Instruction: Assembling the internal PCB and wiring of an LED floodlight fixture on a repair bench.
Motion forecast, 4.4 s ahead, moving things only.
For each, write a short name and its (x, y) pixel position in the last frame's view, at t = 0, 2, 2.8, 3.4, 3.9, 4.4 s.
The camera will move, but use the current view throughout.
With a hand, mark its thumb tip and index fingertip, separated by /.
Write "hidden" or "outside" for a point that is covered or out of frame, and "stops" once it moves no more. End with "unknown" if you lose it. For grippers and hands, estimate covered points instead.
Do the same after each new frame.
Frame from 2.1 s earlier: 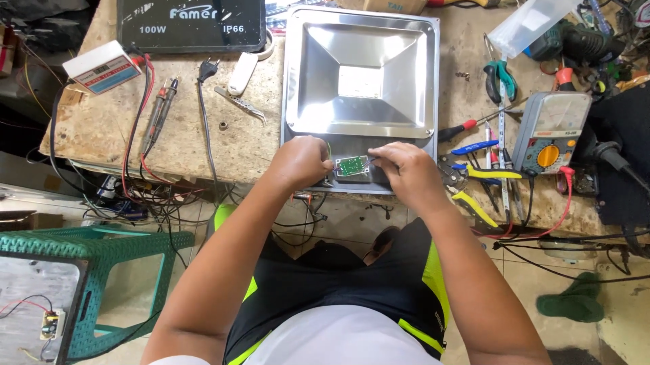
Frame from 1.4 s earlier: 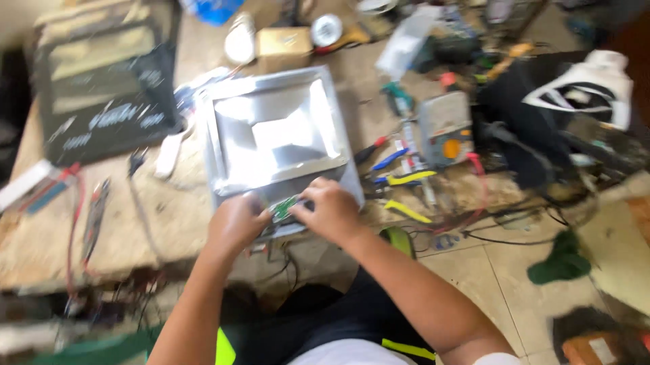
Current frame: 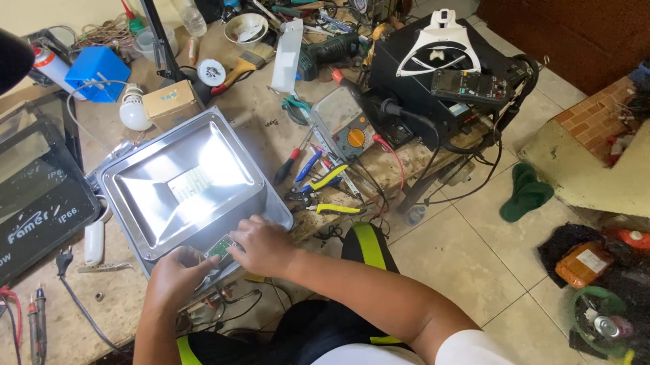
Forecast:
small green circuit board: (220, 248) (220, 265) stops
grey analog multimeter with orange dial: (343, 124) (343, 124) (343, 119) (327, 111) (268, 62) (247, 84)
white plastic holder: (439, 49) (439, 49) (447, 31) (441, 40) (443, 43) outside
left hand: (220, 260)/(207, 268) (214, 207)/(215, 207) (328, 81)/(321, 102) (303, 78)/(303, 99) (222, 14)/(245, 54) (193, 50)/(213, 73)
right hand: (229, 248)/(233, 240) (495, 15)/(503, 20) (465, 48)/(479, 54) (468, 44)/(482, 50) (472, 36)/(482, 35) (412, 35)/(411, 35)

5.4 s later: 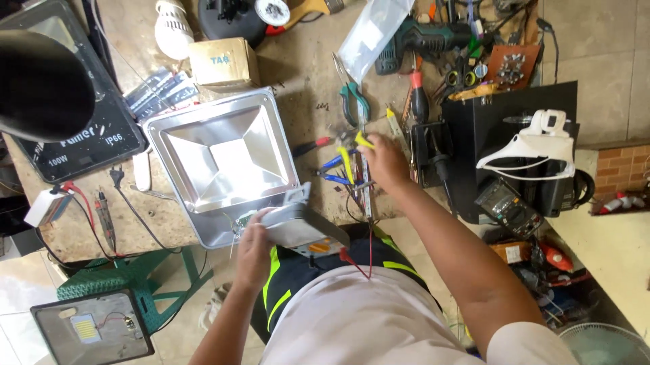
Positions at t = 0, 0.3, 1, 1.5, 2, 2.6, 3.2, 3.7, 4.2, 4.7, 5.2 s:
grey analog multimeter with orange dial: (303, 229) (337, 188) (341, 159) (343, 149) (343, 150) stops
yellow-handled pliers: (350, 150) (358, 131) (375, 122) stops
translucent glue stick: hidden hidden hidden outside outside (386, 47) (332, 159) (257, 196) (271, 203) (260, 208) (272, 207)
teal cordless drill: (418, 41) (418, 41) (418, 41) (418, 41) (418, 41) (418, 41) (418, 41) (395, 40) outside (354, 5) (354, 5)
left hand: (262, 225)/(275, 210) (321, 171)/(322, 168) (321, 125)/(326, 135) (319, 116)/(333, 127) (328, 121)/(313, 122) (406, 173)/(415, 141) (312, 177)/(317, 176) (253, 216)/(262, 215) (267, 222)/(271, 220) (274, 230)/(267, 226) (281, 231)/(278, 215)
right hand: (362, 152)/(368, 138) (375, 143)/(380, 129) outside outside outside (425, 161)/(417, 159) (440, 114)/(437, 96) (414, 46)/(409, 7) (358, 28)/(369, 0) (481, 15)/(484, 7) (472, 28)/(467, 9)

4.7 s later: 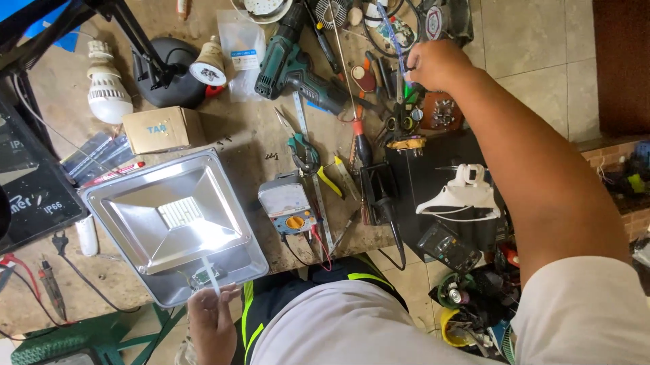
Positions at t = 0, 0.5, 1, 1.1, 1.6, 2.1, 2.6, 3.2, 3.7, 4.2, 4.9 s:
silver LED floodlight: (178, 227) (178, 227) (178, 227) (178, 227) (178, 227) (178, 227) (178, 227) (178, 227) (178, 227) (178, 227) (168, 245)
translucent glue stick: (211, 276) (224, 273) (216, 273) (217, 270) (224, 271) (222, 274) (223, 276) (220, 273) (217, 281) (180, 307) outside
green lighter: (409, 91) (409, 91) (409, 91) (409, 91) (401, 72) (402, 77) (401, 59) (428, 42) (435, 145) (291, 264) (150, 354)
blue ribbon cable with white plug: (394, 39) (391, 38) (384, 46) (381, 50) (384, 73) (385, 70) (387, 58) (359, 45) (359, 45) hidden hidden
left hand: (227, 296)/(219, 293) (235, 296)/(231, 280) (230, 296)/(225, 278) (230, 296)/(226, 278) (237, 294)/(232, 278) (236, 299)/(230, 283) (236, 302)/(231, 287) (230, 301)/(225, 282) (227, 304)/(222, 290) (200, 328)/(211, 312) outside/(93, 361)
right hand: (406, 77)/(409, 68) (400, 88)/(395, 69) (422, 88)/(419, 70) (414, 88)/(423, 73) (394, 83)/(413, 82) (390, 93)/(413, 78) (390, 71)/(400, 71) (417, 54)/(424, 49) (432, 167)/(434, 149) (296, 252)/(294, 242) (149, 329)/(152, 327)

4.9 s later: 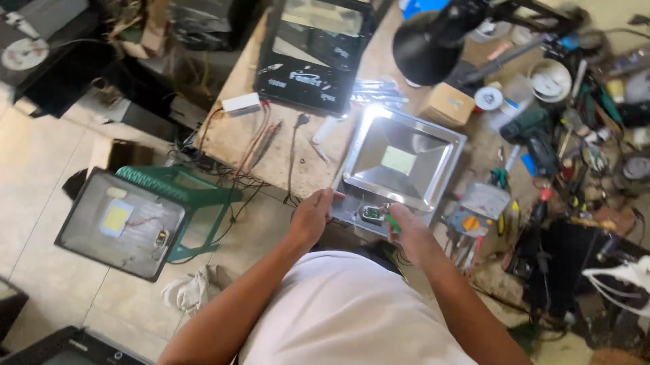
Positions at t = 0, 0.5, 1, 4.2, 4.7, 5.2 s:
translucent glue stick: (336, 195) (377, 204) (375, 203) hidden hidden (393, 340)
green lighter: (393, 223) (410, 207) (418, 224) (374, 287) (415, 362) (406, 356)
left hand: (330, 189)/(342, 201) (362, 208)/(365, 212) (361, 206)/(362, 204) unknown
right hand: (394, 208)/(385, 210) (392, 203)/(392, 198) (418, 205)/(411, 211) (363, 284)/(368, 276) outside/(415, 341) (399, 341)/(399, 342)

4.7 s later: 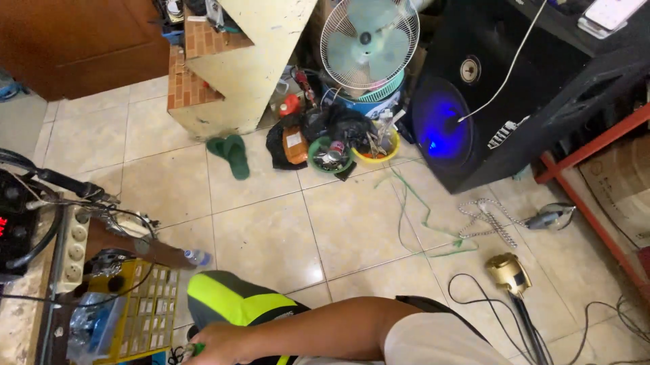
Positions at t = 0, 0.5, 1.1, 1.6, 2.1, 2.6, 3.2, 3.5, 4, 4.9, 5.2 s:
green lighter: (193, 350) (202, 362) outside outside outside outside outside outside outside outside outside
right hand: (181, 364)/(191, 343) outside outside outside outside outside outside outside outside outside outside

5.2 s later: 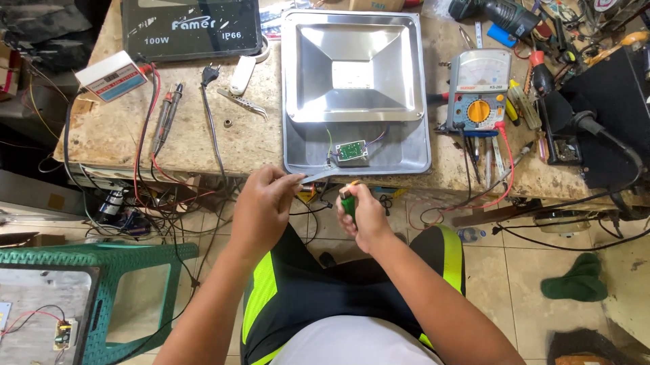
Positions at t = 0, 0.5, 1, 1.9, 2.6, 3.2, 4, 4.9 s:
silver LED floodlight: (354, 91) (354, 91) (344, 105) stops
translucent glue stick: (319, 176) (274, 135) (269, 146) (388, 148) (388, 128) (389, 130) (384, 252) (386, 252)
green lighter: (348, 205) (350, 228) (404, 195) (414, 194) (398, 177) (392, 170) (394, 287) (386, 283)
left hand: (297, 188)/(301, 181) (263, 155)/(266, 152) (285, 158)/(288, 168) (365, 139)/(371, 140) (359, 111)/(375, 114) (365, 115)/(374, 118) (370, 243)/(378, 244) (374, 243)/(383, 246)
right hand: (348, 184)/(342, 210) (338, 243)/(343, 244) (384, 194)/(397, 196) (427, 184)/(422, 178) (414, 156)/(384, 183) (420, 160)/(378, 167) (406, 281)/(384, 288) (401, 279)/(376, 284)

